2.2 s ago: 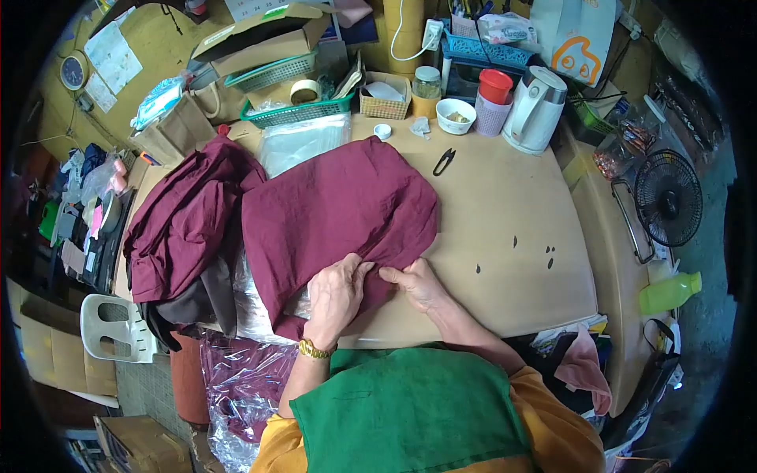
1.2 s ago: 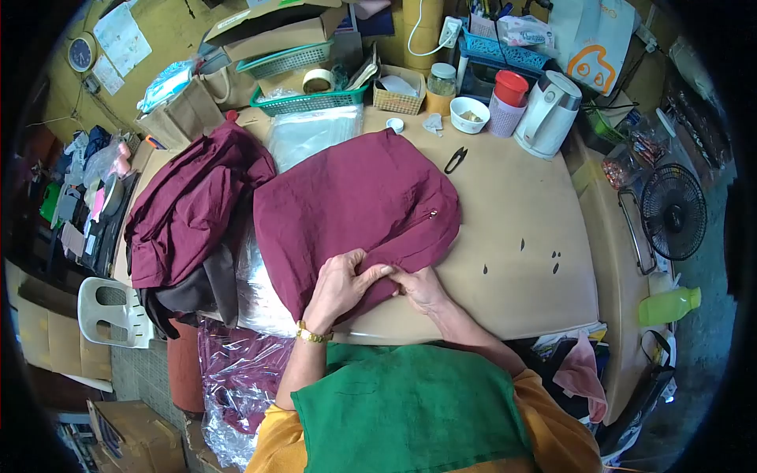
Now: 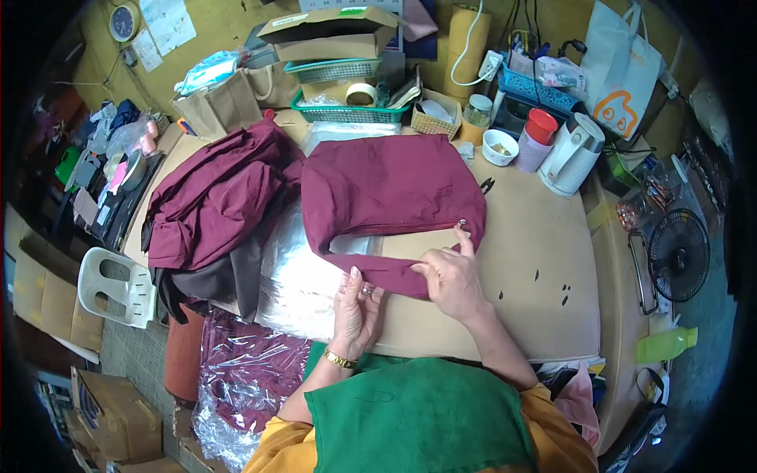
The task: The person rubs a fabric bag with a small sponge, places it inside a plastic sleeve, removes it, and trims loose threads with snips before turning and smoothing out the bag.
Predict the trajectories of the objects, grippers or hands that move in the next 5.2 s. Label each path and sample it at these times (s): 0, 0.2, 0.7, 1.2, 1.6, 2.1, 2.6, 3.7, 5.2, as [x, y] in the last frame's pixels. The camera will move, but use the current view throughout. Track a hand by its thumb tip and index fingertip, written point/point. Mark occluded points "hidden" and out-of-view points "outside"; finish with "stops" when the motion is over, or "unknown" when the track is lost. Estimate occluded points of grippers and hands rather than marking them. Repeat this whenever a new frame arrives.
maroon fabric shoulder bag: [393, 195] [388, 198] [387, 201] [388, 208] [384, 218] [395, 243] [401, 253] [425, 249] [427, 257]
left hand: [350, 273]/[359, 268] [355, 274]/[364, 269] [364, 280]/[370, 270] [353, 284]/[365, 268] [311, 287]/[323, 291] [320, 207]/[308, 194] [311, 202]/[313, 217] [343, 280]/[349, 251] [382, 294]/[374, 279]
right hand: [415, 271]/[424, 268] [393, 265]/[406, 265] [372, 272]/[381, 268] [355, 265]/[375, 275] [442, 298]/[445, 298] [454, 181]/[463, 171] [471, 186]/[476, 204] [496, 281]/[512, 259] [511, 256]/[517, 251]

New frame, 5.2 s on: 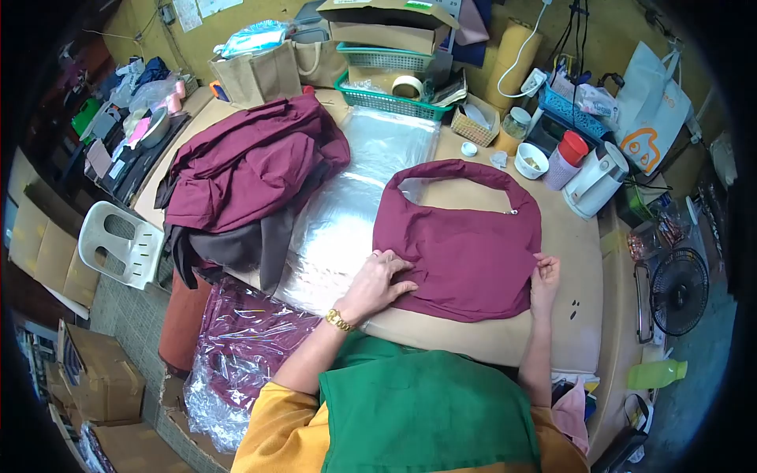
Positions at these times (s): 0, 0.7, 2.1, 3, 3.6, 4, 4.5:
maroon fabric shoulder bag: [459, 253] [459, 239] [474, 250] [437, 250] [435, 253] [418, 245] [425, 251]
left hand: [414, 282]/[408, 267] [381, 233]/[381, 237] [415, 286]/[400, 284] [350, 223]/[354, 234] [333, 222]/[342, 234] [488, 261]/[486, 250] [501, 283]/[492, 275]
right hand: [533, 264]/[539, 260] [548, 258]/[549, 256] [428, 233]/[449, 249] [508, 277]/[517, 265] [533, 240]/[528, 264] [518, 243]/[511, 253] [498, 317]/[498, 326]

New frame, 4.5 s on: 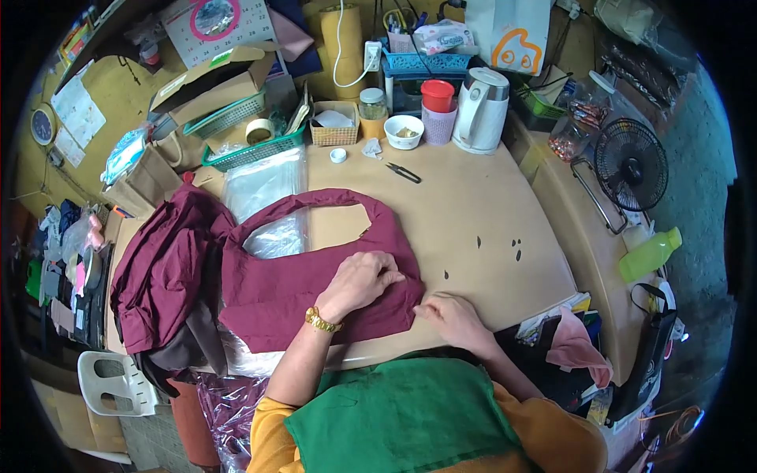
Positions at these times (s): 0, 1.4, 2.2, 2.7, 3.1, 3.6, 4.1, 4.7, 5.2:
maroon fabric shoulder bag: [319, 281] [353, 279] [355, 265] [359, 264] [359, 266] [359, 266] [353, 263] [362, 294] [363, 294]
left hand: [402, 277]/[391, 273] [286, 340]/[284, 330] [275, 332]/[270, 337] [336, 344]/[317, 320] [265, 320]/[286, 339] [242, 325]/[251, 334] [331, 284]/[315, 254] [318, 323]/[298, 296] [293, 274]/[277, 257]
right hand: [418, 309]/[429, 314] [457, 279]/[457, 275] [469, 274]/[469, 274] [436, 314]/[444, 292] [456, 269]/[457, 267] [461, 266]/[478, 246] [383, 269]/[386, 235] [403, 305]/[404, 268] [389, 289]/[393, 250]

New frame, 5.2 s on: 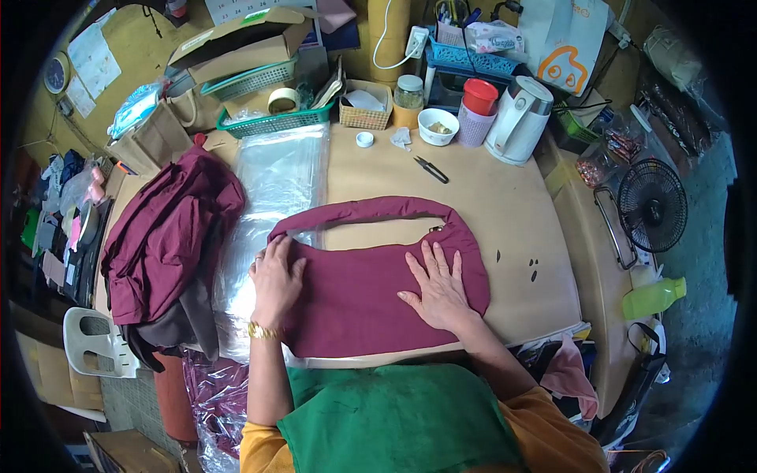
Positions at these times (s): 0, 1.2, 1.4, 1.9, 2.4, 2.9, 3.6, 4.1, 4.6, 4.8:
small white sponge: [401, 138] [401, 138] [401, 138] [401, 138] [401, 138] [401, 138] [367, 233] [376, 251] [381, 267] [365, 262]
right hand: [402, 292]/[412, 252] [400, 216]/[398, 223] [392, 216]/[395, 223] [430, 135]/[433, 127] [401, 229]/[405, 228] [349, 221]/[346, 207] [372, 229]/[371, 227] [388, 257]/[379, 254] [392, 272]/[386, 267] [376, 271]/[368, 266]

